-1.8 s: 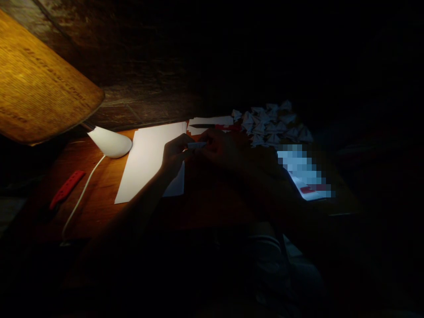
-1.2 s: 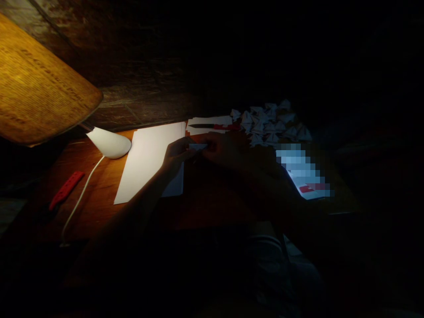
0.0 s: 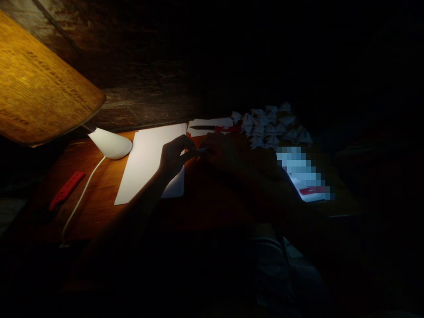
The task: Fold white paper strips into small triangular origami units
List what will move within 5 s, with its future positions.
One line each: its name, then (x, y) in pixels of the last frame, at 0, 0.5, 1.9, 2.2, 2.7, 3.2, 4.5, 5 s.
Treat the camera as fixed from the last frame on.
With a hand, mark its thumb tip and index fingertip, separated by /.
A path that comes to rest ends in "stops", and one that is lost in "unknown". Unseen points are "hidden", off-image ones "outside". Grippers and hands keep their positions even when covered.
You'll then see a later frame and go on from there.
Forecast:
right hand: (200, 151)/(200, 153) (192, 149)/(201, 151) (199, 154)/(198, 145) (202, 150)/(196, 144) (204, 149)/(204, 152) (200, 150)/(206, 147) (205, 149)/(207, 149) (203, 151)/(206, 151)

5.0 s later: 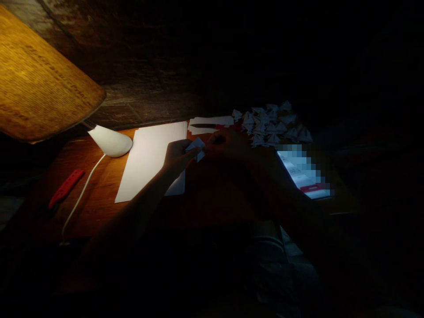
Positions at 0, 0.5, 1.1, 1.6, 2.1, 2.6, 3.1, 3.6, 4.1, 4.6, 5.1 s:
left hand: (202, 148)/(194, 155) (201, 149)/(196, 154) (199, 149)/(193, 155) (199, 148)/(191, 154) (199, 149)/(192, 154) (201, 148)/(196, 155) (201, 147)/(196, 150) (209, 155)/(204, 157) (205, 152)/(202, 151) stops
right hand: (204, 149)/(207, 149) (196, 145)/(205, 148) (200, 145)/(205, 148) (202, 143)/(207, 146) (201, 149)/(203, 151) (196, 152)/(204, 153) (199, 146)/(206, 150) (201, 145)/(208, 147) (201, 143)/(207, 147) (198, 149)/(205, 151) (200, 145)/(206, 150)

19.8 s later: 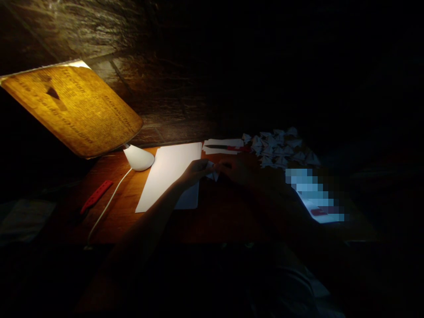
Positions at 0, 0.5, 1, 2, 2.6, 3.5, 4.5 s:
left hand: (218, 171)/(211, 171) (218, 171)/(211, 171) (218, 171)/(210, 171) (212, 163)/(208, 164) (213, 169)/(210, 169) (218, 175)/(211, 175) (217, 172)/(208, 178)
right hand: (212, 165)/(219, 172) (213, 165)/(219, 173) (213, 166)/(220, 172) (213, 175)/(210, 162) (215, 165)/(214, 167) stops

